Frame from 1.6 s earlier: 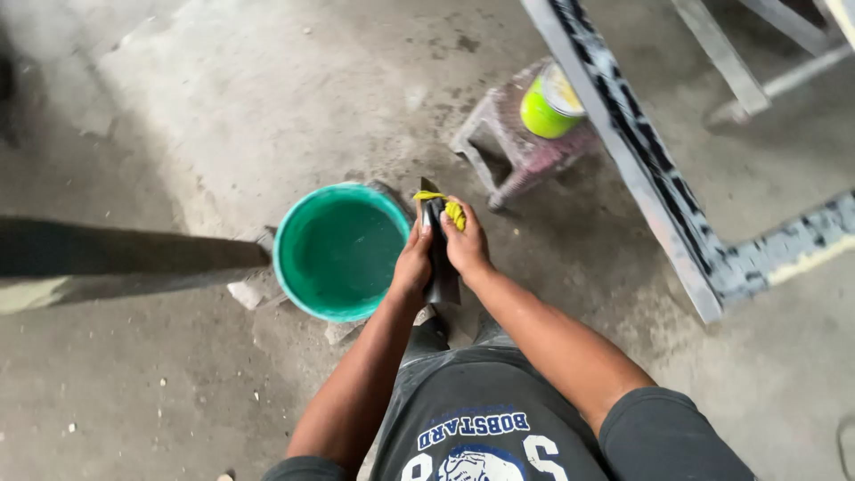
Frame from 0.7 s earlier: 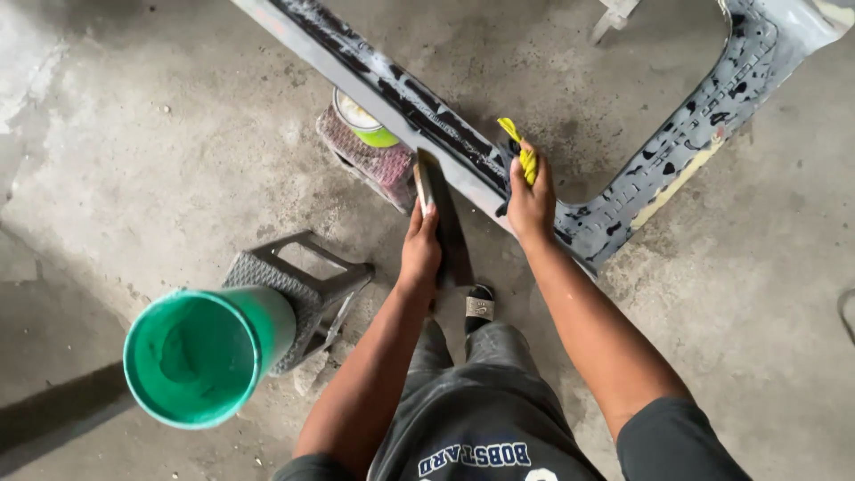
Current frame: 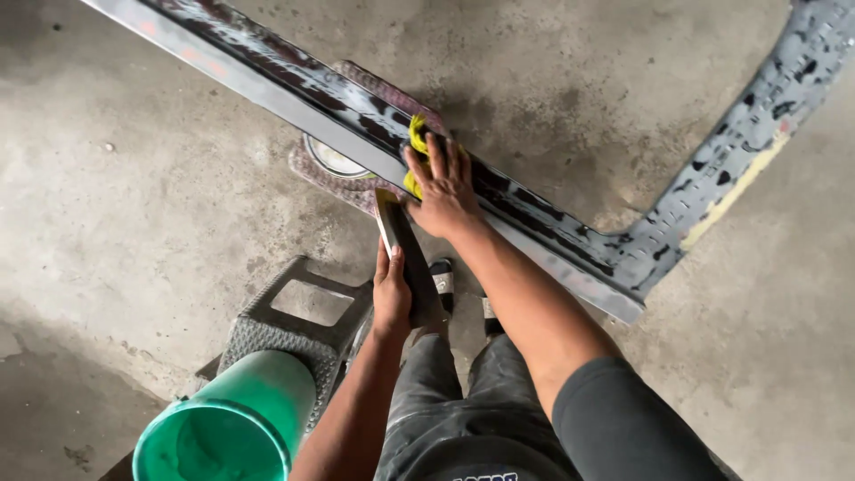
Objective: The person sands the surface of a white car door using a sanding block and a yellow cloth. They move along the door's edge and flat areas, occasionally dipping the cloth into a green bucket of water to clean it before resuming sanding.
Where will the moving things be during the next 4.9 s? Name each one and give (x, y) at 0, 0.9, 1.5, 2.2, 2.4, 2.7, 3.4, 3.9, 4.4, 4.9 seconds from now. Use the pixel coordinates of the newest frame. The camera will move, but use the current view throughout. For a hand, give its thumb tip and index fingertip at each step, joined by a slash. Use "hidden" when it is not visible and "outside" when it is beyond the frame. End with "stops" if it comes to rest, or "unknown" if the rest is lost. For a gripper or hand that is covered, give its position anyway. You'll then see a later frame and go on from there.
wooden sanding block with sandpaper: (403, 257) (389, 264) (390, 164) (302, 119) (208, 54) (305, 124) (223, 61) (288, 92) (319, 130) (309, 137)
yellow and dark gray cloth: (421, 150) (379, 123) (462, 179) (374, 122) (371, 122) (372, 120) (372, 119) (374, 120) (378, 121) (369, 125)
left hand: (395, 249)/(389, 232) (383, 261)/(372, 243) (399, 193)/(390, 156) (297, 153)/(302, 111) (230, 96)/(212, 53) (305, 159)/(302, 115) (230, 96)/(220, 61) (280, 128)/(278, 89) (314, 169)/(321, 124) (303, 170)/(312, 129)
right hand: (410, 202)/(412, 147) (379, 162)/(370, 119) (460, 212)/(457, 177) (371, 154)/(368, 117) stops

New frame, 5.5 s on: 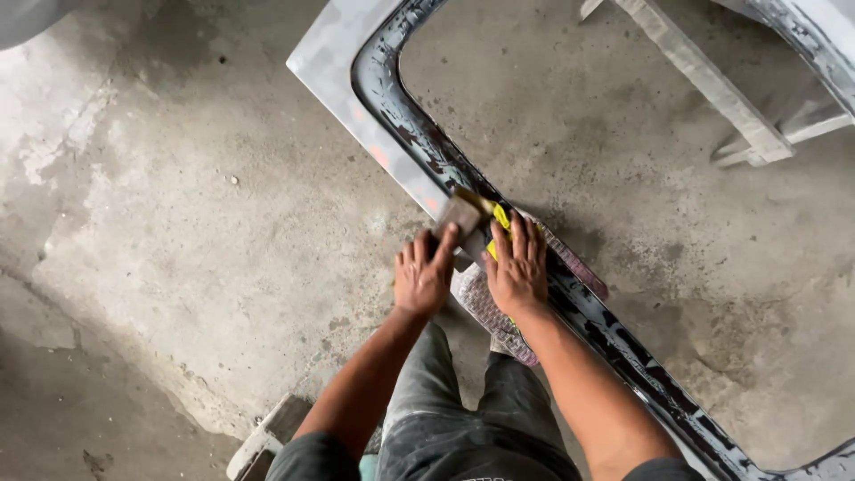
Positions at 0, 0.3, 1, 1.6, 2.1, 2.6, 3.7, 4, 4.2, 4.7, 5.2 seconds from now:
wooden sanding block with sandpaper: (454, 224) (401, 136) (392, 152) (337, 152) (330, 101) (468, 209) (353, 106) (373, 122) (333, 77) (380, 115) (405, 178)
yellow and dark gray cloth: (500, 231) (497, 228) (517, 248) (451, 170) (450, 167) (546, 259) (531, 252) (431, 160) (533, 259) (524, 246) (526, 248)
left hand: (442, 251)/(445, 217) (401, 171)/(400, 132) (399, 190)/(392, 148) (338, 191)/(333, 148) (314, 138)/(324, 93) (423, 213)/(469, 209) (345, 138)/(339, 101) (350, 151)/(358, 117) (336, 115)/(331, 75) (352, 143)/(366, 111) (380, 198)/(401, 173)
right hand: (484, 252)/(496, 218) (482, 255)/(495, 220) (505, 278)/(517, 249) (432, 187)/(456, 160) (437, 190)/(452, 156) (520, 258)/(554, 255) (509, 246)/(535, 244) (419, 188)/(435, 160) (512, 267)/(535, 258) (496, 251)/(526, 246) (497, 251)/(527, 246)

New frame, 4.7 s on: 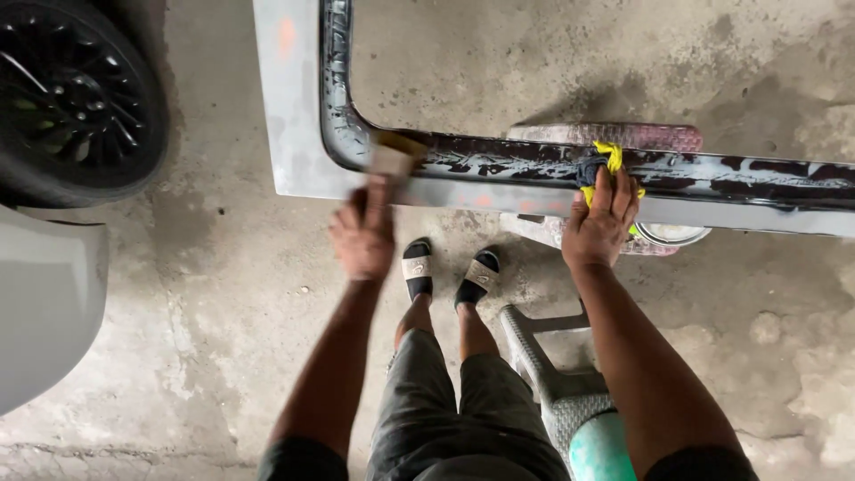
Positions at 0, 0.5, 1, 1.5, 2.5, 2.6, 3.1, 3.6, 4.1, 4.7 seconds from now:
wooden sanding block with sandpaper: (387, 168) (449, 200) (337, 172) (291, 4) (318, 111) (307, 20) (280, 82) outside outside outside
yellow and dark gray cloth: (603, 170) (598, 171) (501, 162) (267, 110) (292, 73) (291, 80) (176, 7) outside outside outside
left hand: (383, 209)/(375, 177) (441, 232)/(444, 201) (338, 211)/(325, 176) (296, 64)/(286, 3) (293, 136)/(311, 107) (292, 61)/(300, 15) (258, 135)/(276, 93) (187, 10)/outside outside outside
right hand: (578, 194)/(604, 168) (578, 193)/(604, 167) (505, 191)/(530, 162) (360, 181)/(370, 147) (356, 181)/(368, 143) (357, 182)/(369, 144) (305, 145)/(324, 114) outside (282, 64)/(308, 34) outside

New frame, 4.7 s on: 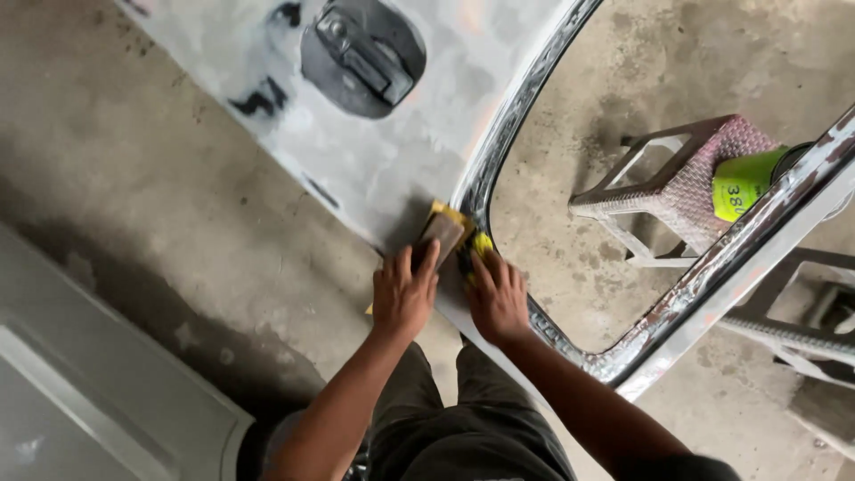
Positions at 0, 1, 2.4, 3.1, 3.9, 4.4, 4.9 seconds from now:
wooden sanding block with sandpaper: (436, 240) (462, 127) (476, 90) (491, 56) (476, 2) (520, 3) (493, 44)
yellow and dark gray cloth: (478, 254) (430, 134) outside outside outside outside outside
left hand: (432, 274)/(433, 236) (450, 166)/(462, 117) (461, 62)/(476, 21) (450, 54)/outside (420, 77)/(447, 17) outside (453, 41)/outside
right hand: (466, 288)/(474, 252) (440, 213)/(462, 193) (442, 115)/(485, 78) (459, 84)/(505, 44) (451, 4)/outside (509, 7)/outside (461, 72)/(494, 37)

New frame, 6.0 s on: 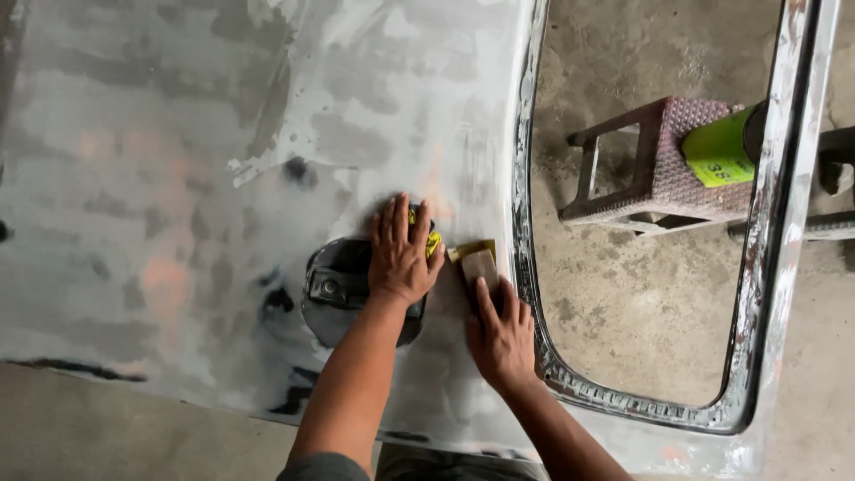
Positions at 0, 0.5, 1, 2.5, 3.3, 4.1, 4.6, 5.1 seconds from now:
wooden sanding block with sandpaper: (481, 282) (459, 200) (488, 125) (520, 275) (529, 295) (473, 199) (455, 159) (471, 249)
yellow and dark gray cloth: (421, 230) (420, 224) (424, 222) (501, 96) (515, 212) (410, 232) (393, 224) (399, 221)
left hand: (441, 245)/(424, 200) (437, 248)/(422, 201) (434, 246)/(416, 200) (520, 115)/(522, 92) (497, 262)/(517, 224) (427, 251)/(410, 215) (412, 242)/(392, 207) (422, 239)/(393, 204)
right hand: (471, 322)/(481, 279) (459, 239)/(458, 198) (488, 165)/(486, 118) (507, 304)/(529, 271) (521, 321)/(537, 286) (471, 238)/(470, 197) (464, 193)/(450, 156) (478, 287)/(470, 249)

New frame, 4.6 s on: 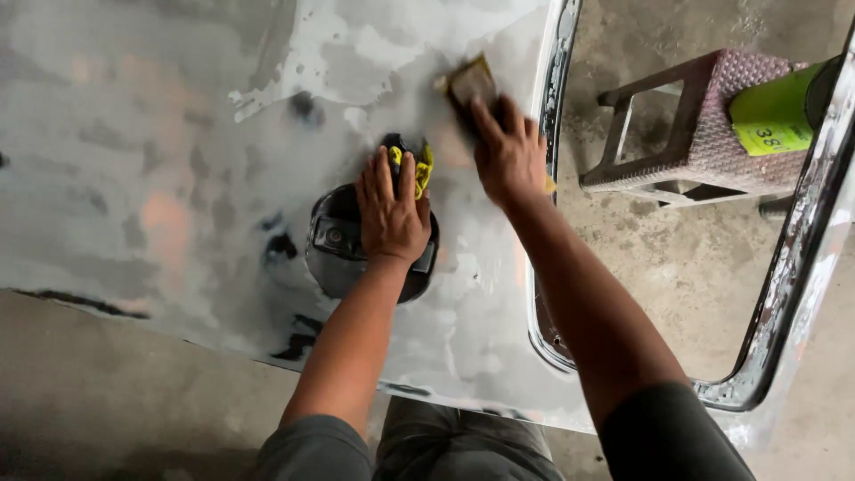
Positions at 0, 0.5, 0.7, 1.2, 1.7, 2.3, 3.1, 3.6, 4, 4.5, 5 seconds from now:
wooden sanding block with sandpaper: (478, 102) (489, 204) (494, 120) (496, 193) (500, 234) (495, 248) (498, 245) (493, 235) (530, 109) (497, 220) (535, 251)
yellow and dark gray cloth: (406, 163) (406, 164) (408, 164) (410, 164) (417, 163) stops
left hand: (425, 193)/(406, 153) (436, 191)/(407, 149) (443, 199)/(407, 155) (446, 199)/(410, 152) (451, 195)/(415, 152) (447, 194)/(425, 152) stops
right hand: (485, 142)/(473, 98) (493, 246)/(488, 204) (494, 168)/(491, 122) (497, 234)/(493, 194) (496, 270)/(497, 231) (496, 289)/(494, 250) (501, 286)/(497, 249) (494, 278)/(492, 239) (525, 155)/(524, 109) (505, 258)/(498, 220) (523, 271)/(546, 232)

